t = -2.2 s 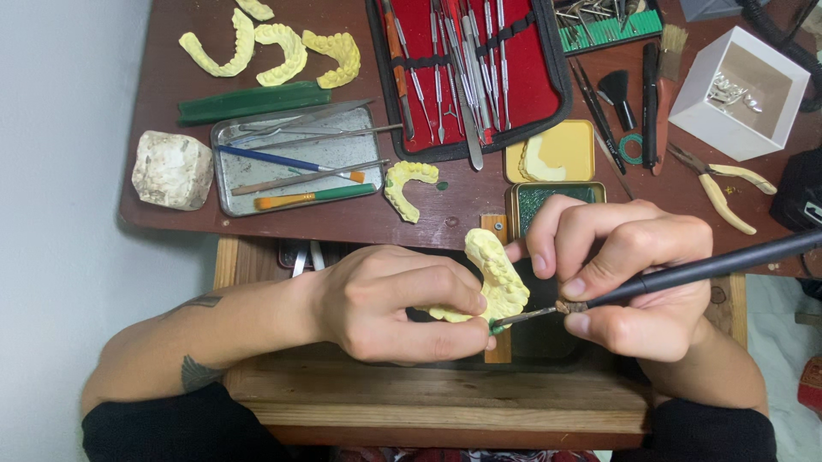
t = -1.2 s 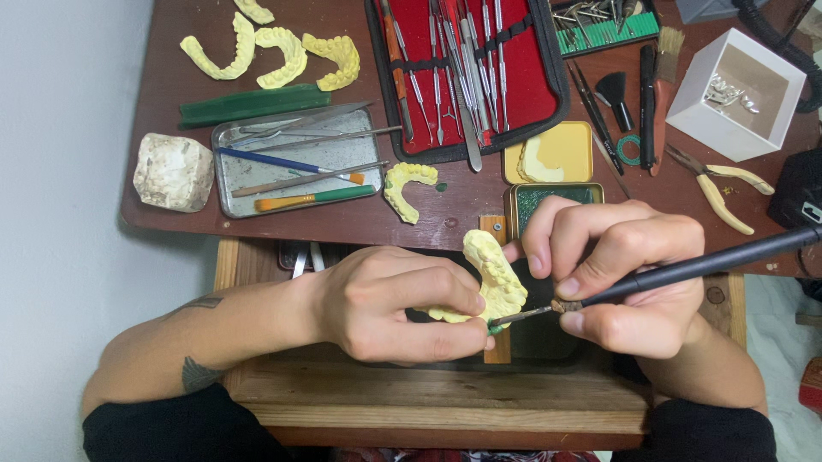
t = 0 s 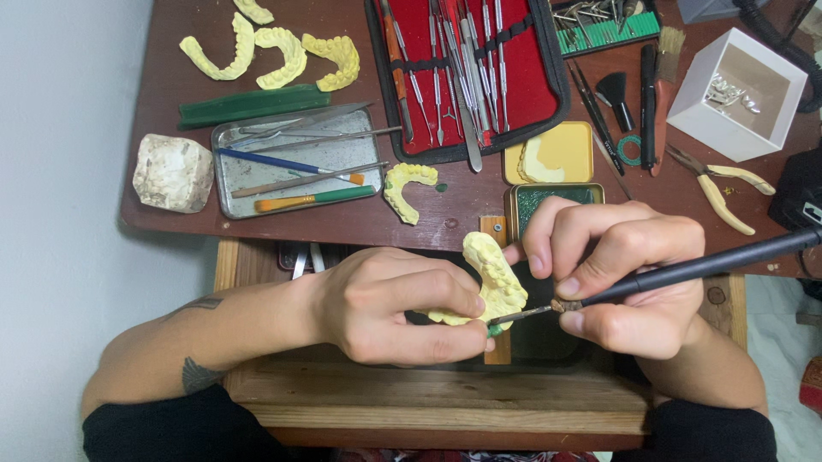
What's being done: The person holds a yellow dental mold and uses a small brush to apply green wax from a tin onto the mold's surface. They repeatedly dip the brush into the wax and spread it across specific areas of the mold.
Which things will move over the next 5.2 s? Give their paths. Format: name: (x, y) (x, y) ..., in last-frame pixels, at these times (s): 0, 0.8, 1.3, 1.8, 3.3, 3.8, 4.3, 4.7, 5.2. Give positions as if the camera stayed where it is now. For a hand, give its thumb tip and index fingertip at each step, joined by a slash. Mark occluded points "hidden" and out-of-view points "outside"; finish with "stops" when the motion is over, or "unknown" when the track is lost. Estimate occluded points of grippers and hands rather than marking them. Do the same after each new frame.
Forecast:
yellow dental mold with green wax: (497, 285) (496, 296) (496, 262) (501, 248) (485, 302) (469, 298) (483, 221) (459, 204) (435, 216)
black-handled wax pen with metal tip: (661, 277) (708, 244) (694, 221) (683, 236) (668, 224) stops
left hand: (478, 338)/(472, 332) (474, 330)/(463, 336) (476, 305)/(491, 302) (466, 288)/(463, 275) (438, 337)/(449, 332) (435, 328)/(438, 333) (460, 271)/(454, 227) (431, 235)/(437, 216) (452, 231)/(439, 162)
right hand: (561, 313)/(578, 300) (666, 268)/(681, 235) (605, 224)/(625, 213) (582, 222)/(598, 221) (576, 226)/(591, 222) stops

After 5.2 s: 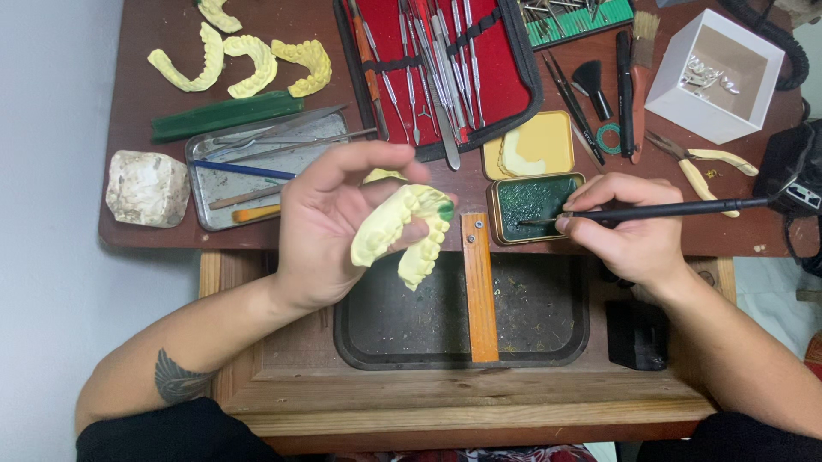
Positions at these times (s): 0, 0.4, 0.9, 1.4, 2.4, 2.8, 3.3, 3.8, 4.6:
yellow dental mold with green wax: (405, 218) (395, 234) (412, 299) (417, 296) (431, 324) (439, 342) (441, 346) (445, 345) (448, 348)
black-handled wax pen with metal tip: (652, 212) (651, 212) (653, 212) (654, 212) (651, 259) (634, 282) (630, 279) (625, 275) (619, 277)
left hand: (424, 232)/(406, 164) (416, 257)/(417, 210) (419, 292)/(418, 245) (424, 330)/(396, 252) (446, 347)/(438, 276) (445, 324)/(468, 268) (441, 324)/(467, 272) (434, 330)/(464, 270) (442, 344)/(443, 292)
right hand: (558, 218)/(572, 214) (558, 218)/(573, 216) (560, 218)/(573, 213) (561, 218)/(574, 214) (588, 290)/(601, 254) (569, 320)/(599, 282) (567, 312)/(597, 284) (556, 308)/(586, 280) (562, 310)/(584, 283)

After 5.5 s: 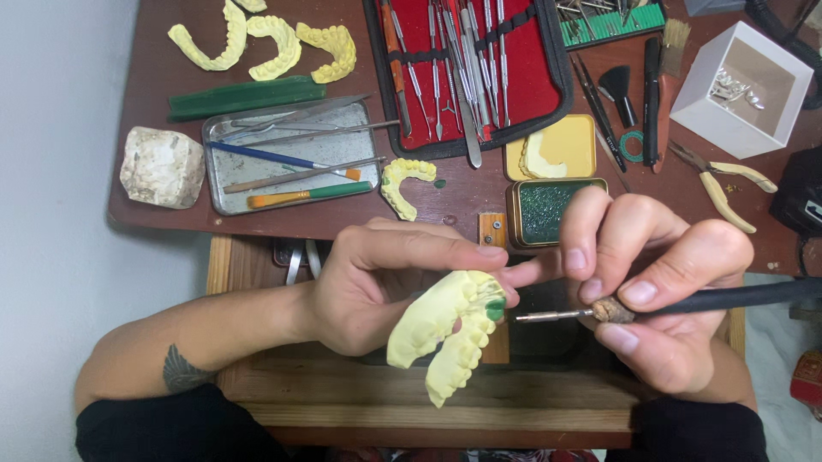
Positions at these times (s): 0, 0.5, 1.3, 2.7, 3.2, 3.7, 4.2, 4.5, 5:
yellow dental mold with green wax: (455, 321) (453, 337) (456, 324) (463, 354) (471, 372) (475, 375) stops
black-handled wax pen with metal tip: (677, 303) (669, 304) (666, 300) (672, 280) (674, 290) (654, 308) (650, 318) stops
left hand: (468, 318)/(496, 258) (459, 317)/(493, 270) (458, 321)/(490, 261) (463, 358)/(443, 314) (442, 354)/(439, 354) (446, 349)/(447, 350) (472, 354)/(459, 334) (467, 353)/(448, 351) (462, 358)/(448, 355)
right hand: (612, 322)/(649, 299) (598, 322)/(635, 301) (604, 322)/(638, 297) (614, 305)/(639, 273) (624, 316)/(646, 283) (587, 335)/(608, 306) (584, 344)/(606, 321) (578, 344)/(599, 325) (568, 348)/(591, 328)

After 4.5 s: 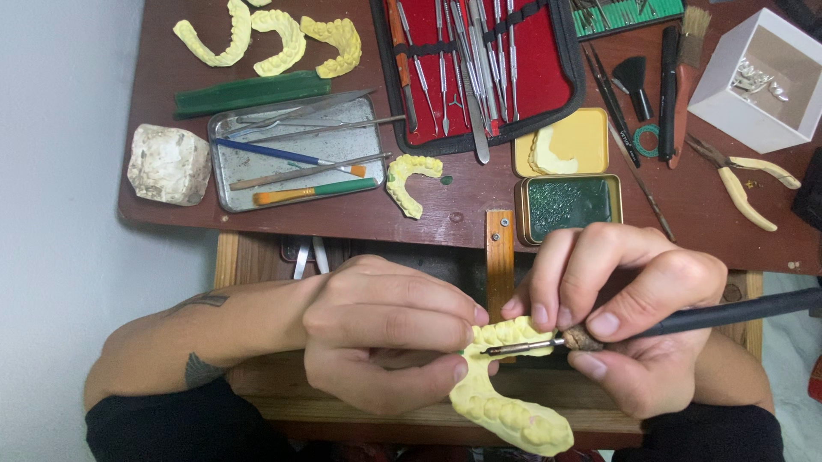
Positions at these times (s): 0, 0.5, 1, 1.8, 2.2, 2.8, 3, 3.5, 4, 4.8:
yellow dental mold with green wax: (479, 382) (477, 381) (476, 372) (480, 348) (480, 355) (480, 358) stops
black-handled wax pen with metal tip: (658, 325) (655, 323) (663, 322) (675, 298) (672, 299) (672, 304) stops
left hand: (469, 356)/(450, 354) (465, 361)/(450, 357) (462, 352)/(458, 337) (467, 337)/(473, 281) (469, 338)/(476, 287) (471, 338)/(480, 290) (471, 335)/(479, 290) (472, 336)/(480, 291) (470, 339)/(480, 296) (473, 340)/(480, 300)
right hand: (585, 350)/(607, 331) (573, 353)/(597, 333) (598, 351)/(623, 323) (605, 317)/(639, 293) (602, 318)/(634, 294) (595, 317)/(627, 301) stops

